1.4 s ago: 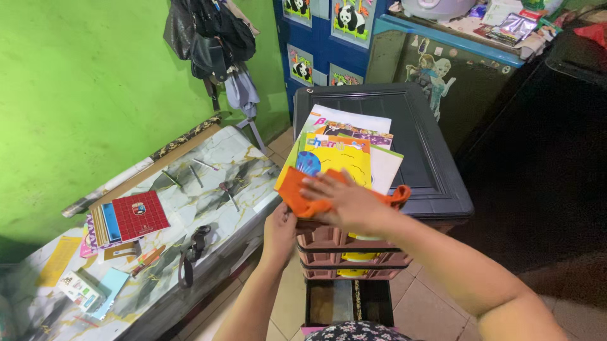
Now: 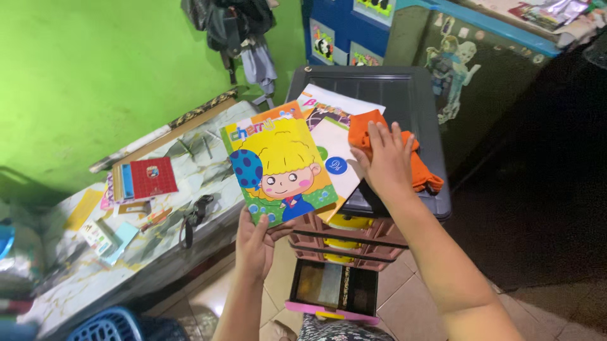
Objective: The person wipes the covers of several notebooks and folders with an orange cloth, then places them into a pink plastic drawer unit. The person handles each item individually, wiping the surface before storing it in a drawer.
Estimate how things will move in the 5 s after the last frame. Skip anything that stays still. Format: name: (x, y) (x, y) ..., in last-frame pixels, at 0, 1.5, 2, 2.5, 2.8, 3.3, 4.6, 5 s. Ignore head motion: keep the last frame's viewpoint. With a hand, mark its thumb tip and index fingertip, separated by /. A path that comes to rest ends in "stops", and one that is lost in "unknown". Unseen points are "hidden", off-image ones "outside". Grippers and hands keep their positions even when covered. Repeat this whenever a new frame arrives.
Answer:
orange cloth: (384, 144) (357, 178) (357, 178) (357, 178) (357, 178) (357, 178) (306, 171) (305, 149)
yellow cartoon girl notebook: (279, 166) (300, 287) (320, 282) (315, 277) (323, 284) stops
left hand: (264, 215)/(260, 200) (253, 314)/(261, 310) (281, 311)/(283, 304) (279, 311)/(283, 305) (281, 306)/(286, 299) (277, 284)/(285, 270) (299, 197)/(263, 164) (294, 187)/(259, 160)
right hand: (353, 152)/(372, 123) (309, 320)/(307, 304) (322, 295)/(325, 280) (314, 288)/(312, 279) (309, 299)/(305, 286) (324, 279)/(321, 266) (305, 195)/(292, 169) (296, 177)/(295, 148)

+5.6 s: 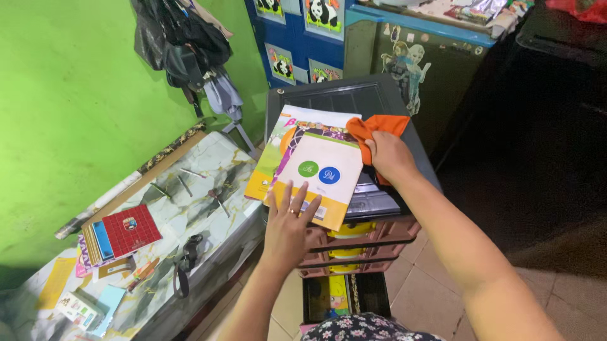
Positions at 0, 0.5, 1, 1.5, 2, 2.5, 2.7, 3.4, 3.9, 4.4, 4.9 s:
orange cloth: (377, 135) (386, 129) (322, 159) (310, 160) (331, 151) (366, 148) (387, 142) (392, 144) stops
white and yellow notebook with colored circles: (318, 180) (274, 127) (299, 182) (306, 186) (302, 180) (300, 179) (302, 177) (291, 201) (271, 251) (283, 315) (332, 314)
left hand: (319, 233)/(317, 198) (236, 168)/(247, 161) (275, 203)/(278, 193) (278, 209)/(278, 197) (275, 207)/(276, 195) (275, 207)/(276, 194) (276, 211)/(276, 197) (290, 255)/(283, 238) (264, 324)/(259, 301) outside (296, 340)/(295, 333)
right hand: (368, 143)/(376, 144) (395, 123)/(399, 129) (322, 170)/(326, 157) (289, 188)/(287, 159) (302, 179)/(303, 150) (341, 160)/(339, 138) (360, 148)/(366, 129) (344, 188)/(340, 170) (311, 299)/(316, 250) outside/(312, 320) (350, 332)/(348, 315)

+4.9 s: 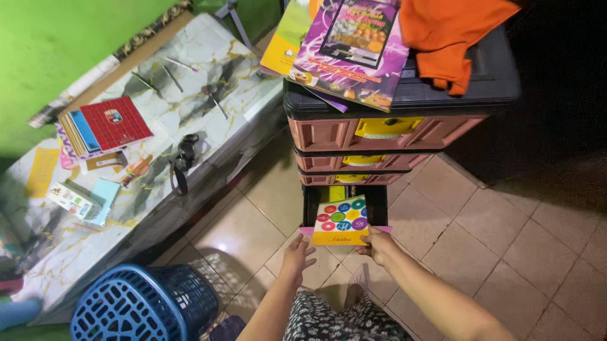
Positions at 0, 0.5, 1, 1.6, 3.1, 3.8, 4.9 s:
orange cloth: (448, 28) (448, 28) (448, 28) (448, 28) (382, 14) (408, 28) (469, 20)
white and yellow notebook with colored circles: (340, 221) (331, 211) (328, 205) (339, 212) stops
purple recipe book: (353, 43) (353, 43) (353, 43) (353, 43) (353, 43) (353, 43) outside
left hand: (307, 240)/(304, 235) (317, 235)/(314, 231) (315, 234)/(312, 230) (321, 216)/(321, 204) (357, 96)/(312, 63) (354, 99)/(310, 68) (296, 7)/(302, 7)
right hand: (360, 236)/(358, 222) (344, 217)/(345, 204) (340, 220)/(339, 205) (353, 208)/(346, 197) (354, 51)/(344, 8) (365, 65)/(370, 22) outside/(459, 15)

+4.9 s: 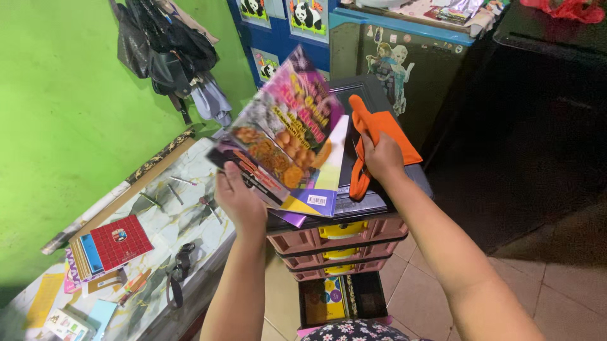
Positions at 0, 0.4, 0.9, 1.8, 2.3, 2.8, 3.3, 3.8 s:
orange cloth: (381, 140) (365, 135) (280, 191) (342, 156) (379, 141) (386, 147) (381, 150) (381, 150)
purple recipe book: (280, 128) (297, 179) (311, 175) (298, 183) (301, 182) (290, 198) (260, 222) (242, 310)
left hand: (236, 166)/(242, 163) (254, 198)/(259, 191) (270, 214)/(274, 203) (268, 211)/(270, 201) (269, 220)/(271, 210) (268, 253)/(263, 239) (246, 300)/(237, 285) outside
right hand: (363, 132)/(372, 138) (363, 134)/(366, 121) (274, 225)/(256, 191) (312, 191)/(314, 153) (350, 159)/(359, 136) (361, 169)/(367, 127) (327, 223)/(332, 194) outside/(275, 319)

